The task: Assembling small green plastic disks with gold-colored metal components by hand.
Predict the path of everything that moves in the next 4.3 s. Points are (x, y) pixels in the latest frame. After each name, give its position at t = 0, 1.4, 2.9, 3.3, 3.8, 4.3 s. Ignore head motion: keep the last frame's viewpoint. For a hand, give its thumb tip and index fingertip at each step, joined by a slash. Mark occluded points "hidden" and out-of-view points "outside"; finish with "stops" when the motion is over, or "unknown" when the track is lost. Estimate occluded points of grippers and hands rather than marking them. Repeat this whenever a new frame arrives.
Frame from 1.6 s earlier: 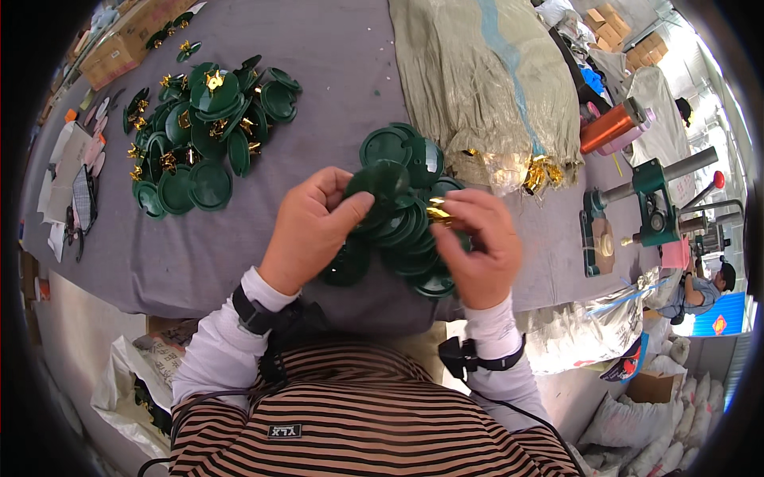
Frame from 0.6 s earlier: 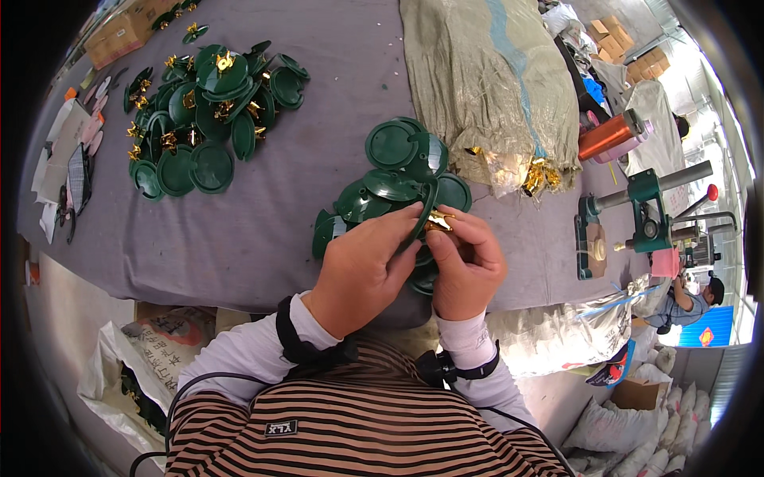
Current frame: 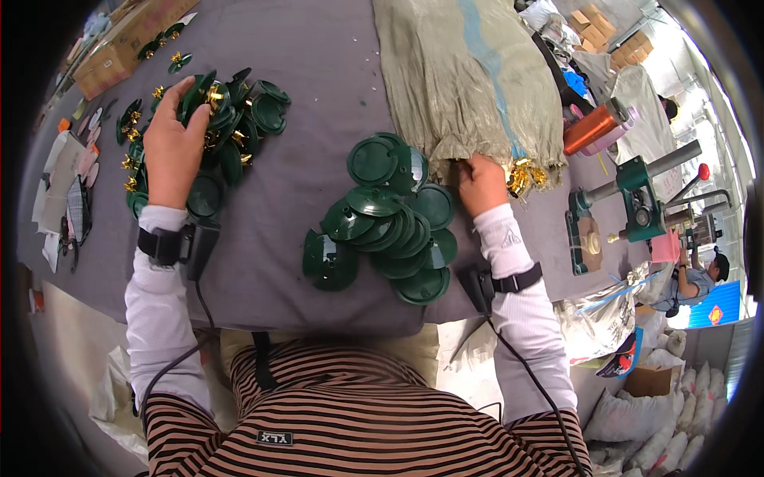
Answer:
green plastic disk: (372, 161) (385, 196) hidden hidden hidden hidden
green plastic disk: hidden (386, 160) (405, 159) (423, 168) (411, 189) (407, 196)
gold metal component: hidden hidden hidden (453, 188) (432, 203) (423, 213)
left hand: (201, 100)/(192, 80) (379, 216)/(373, 207) (410, 191)/(414, 161) (415, 180)/(407, 168) (412, 198)/(404, 195) (405, 204)/(398, 198)
right hand: (461, 165)/(463, 162) (402, 225)/(412, 203) (463, 177)/(465, 167) (455, 200)/(457, 181) (433, 213)/(433, 195) (417, 219)/(416, 203)

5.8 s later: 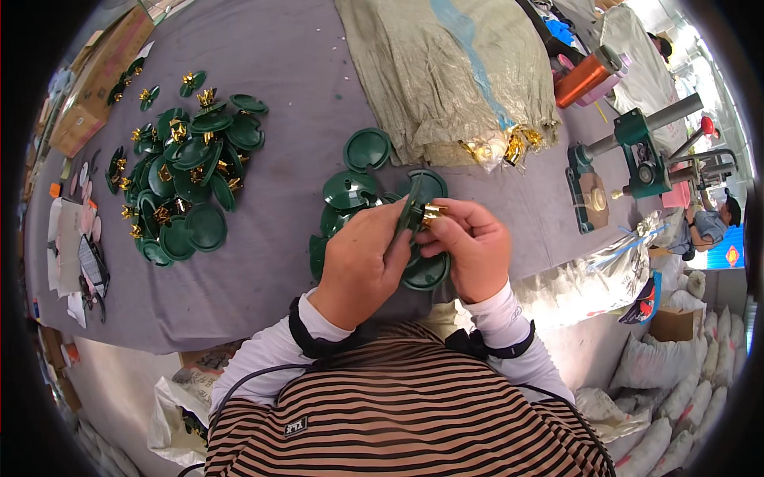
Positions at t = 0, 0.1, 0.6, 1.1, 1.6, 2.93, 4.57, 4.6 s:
green plastic disk: (406, 215) (403, 212) (405, 227) (191, 140) (195, 141) (195, 141) hidden hidden
gold metal component: (431, 215) (436, 216) (424, 217) (194, 136) (195, 135) (195, 135) hidden hidden
green plastic disk: (366, 150) (366, 150) (366, 150) (366, 150) (379, 149) (407, 219) hidden hidden
left hand: (407, 226)/(407, 202) (407, 231)/(404, 205) (408, 240)/(413, 210) (169, 140)/(155, 115) (387, 174)/(370, 164) (394, 239)/(396, 224) (359, 193)/(349, 159) (362, 194)/(352, 159)
right hand: (434, 222)/(432, 204) (441, 218)/(430, 206) (426, 228)/(430, 208) (446, 149)/(448, 142) (435, 150)/(447, 137) (431, 227)/(419, 232) (465, 165)/(465, 148) (467, 167)/(467, 149)

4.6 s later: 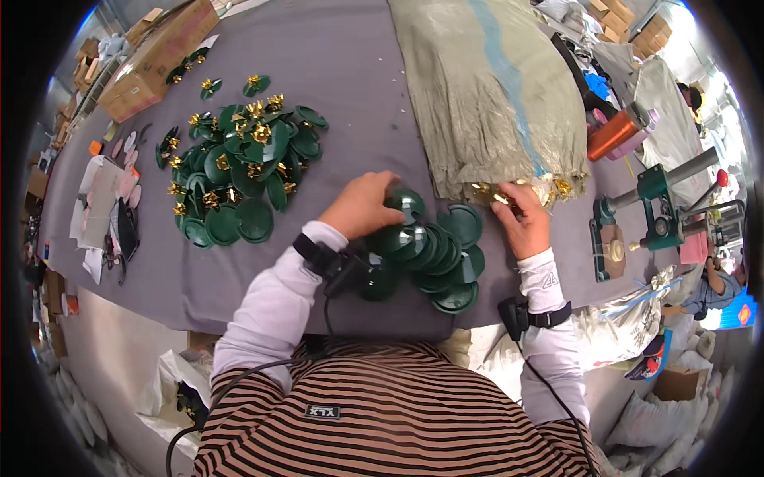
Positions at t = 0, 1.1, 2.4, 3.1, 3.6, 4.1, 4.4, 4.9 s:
gold metal component: (501, 198) (468, 239) hidden hidden hidden hidden hidden hidden
green plastic disk: hidden (372, 241) (372, 241) (405, 215) (430, 234) (243, 107) hidden hidden
gold metal component: hidden hidden hidden (435, 238) (440, 241) (261, 114) hidden hidden
left hand: (402, 218)/(397, 185) (393, 203)/(394, 178) (322, 195)/(326, 155) (412, 225)/(410, 209) (421, 253)/(427, 227) (242, 123)/(240, 109) (274, 169)/(271, 141) (381, 264)/(408, 216)
right hand: (498, 206)/(500, 190) (464, 250)/(473, 228) (475, 196)/(476, 189) (435, 251)/(444, 229) (439, 249)/(450, 231) (568, 236)/(583, 213) (564, 252)/(562, 236) (497, 210)/(503, 194)

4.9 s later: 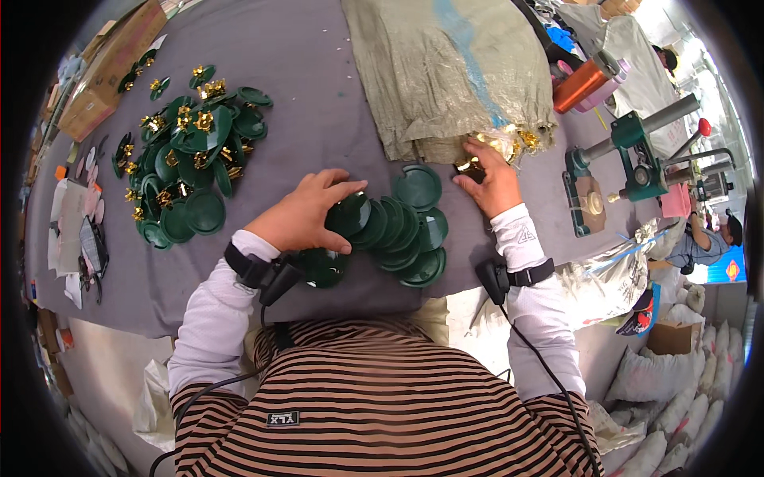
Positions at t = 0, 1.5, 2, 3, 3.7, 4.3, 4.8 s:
green plastic disk: (347, 213) (384, 194) (378, 195) (289, 164) (206, 127) stops
gold metal component: (469, 166) (394, 207) (396, 202) (315, 162) (204, 120) stops
green plastic disk: (322, 265) (322, 265) (322, 265) (322, 265) (321, 247) (363, 206) (369, 222)
gold metal component: hidden (465, 159) (465, 159) (465, 159) (474, 184) (377, 221) (373, 227)
left hand: (340, 239)/(363, 184) (375, 215)/(380, 192) (372, 215)/(372, 200) (291, 166)/(289, 147) (311, 262)/(309, 228) (360, 229)/(358, 216) (353, 243)/(363, 221)
right hand: (462, 170)/(466, 152) (399, 216)/(406, 197) (401, 212)/(410, 191) (428, 184)/(422, 180) (474, 200)/(481, 182) (385, 236)/(389, 215) (375, 232)/(375, 221)

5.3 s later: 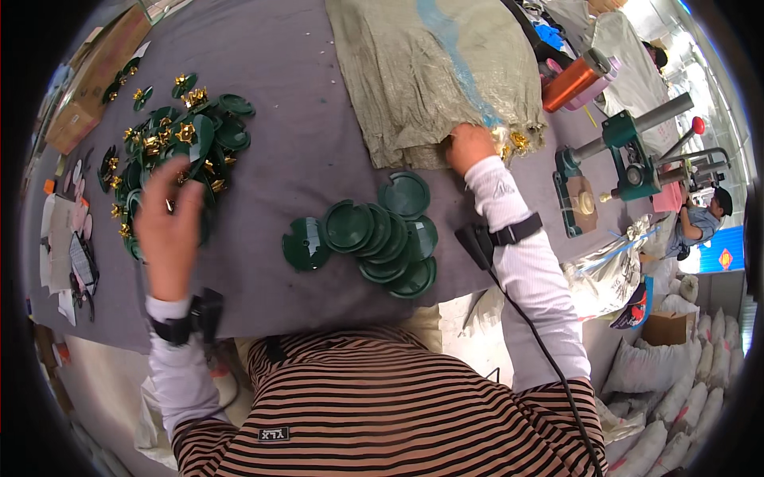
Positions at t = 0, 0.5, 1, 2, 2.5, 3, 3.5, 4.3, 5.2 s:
green plastic disk: (307, 243) (312, 253) (306, 231) (362, 214) hidden hidden hidden hidden hidden
gold metal component: hidden (432, 174) (437, 174) (371, 232) hidden hidden hidden hidden hidden
green plastic disk: (349, 225) (349, 225) (349, 225) (349, 225) (349, 225) (325, 197) (353, 218) hidden hidden
gold metal component: hidden hidden hidden (433, 208) (442, 218) (397, 228) (378, 236) hidden hidden
gold metal component: hidden hidden hidden (466, 185) (466, 185) (466, 185) (466, 185) (465, 193) (384, 228)
left hand: (194, 187)/(183, 162) (316, 270)/(307, 224) (313, 236)/(301, 209) (346, 234)/(355, 211) (291, 206)/(290, 164) (323, 215)/(325, 206) (353, 244)/(354, 229) (243, 172)/(239, 141) (370, 239)/(371, 223)
right hand: (450, 140)/(447, 133) (436, 183)/(433, 159) (436, 186)/(433, 166) (379, 232)/(379, 215) (442, 229)/(437, 209) (412, 228)/(406, 209) (386, 236)/(384, 221) (470, 201)/(470, 185) (392, 235)/(395, 219)

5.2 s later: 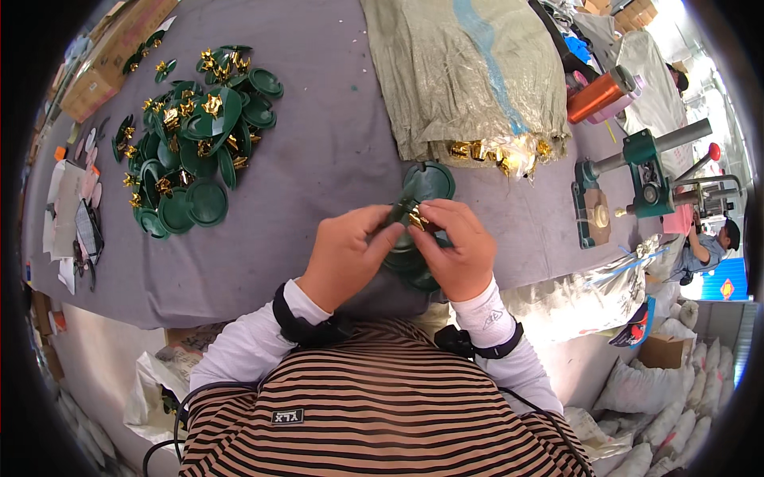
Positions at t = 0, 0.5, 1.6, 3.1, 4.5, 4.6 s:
green plastic disk: (400, 212) (230, 84) hidden hidden hidden hidden
gold metal component: (417, 217) (250, 94) hidden hidden hidden hidden
green plastic disk: hidden (402, 225) (399, 198) hidden hidden hidden
gold metal component: hidden (462, 151) (414, 210) hidden hidden hidden
left hand: (395, 228)/(397, 213) (228, 108)/(218, 104) (395, 211)/(403, 201) (385, 210)/(392, 207) (416, 192)/(423, 177) (410, 194)/(412, 184)
right hand: (417, 227)/(423, 210) (463, 165)/(468, 147) (414, 218)/(422, 198) (420, 226)/(428, 204) (482, 196)/(488, 193) (482, 198)/(489, 196)

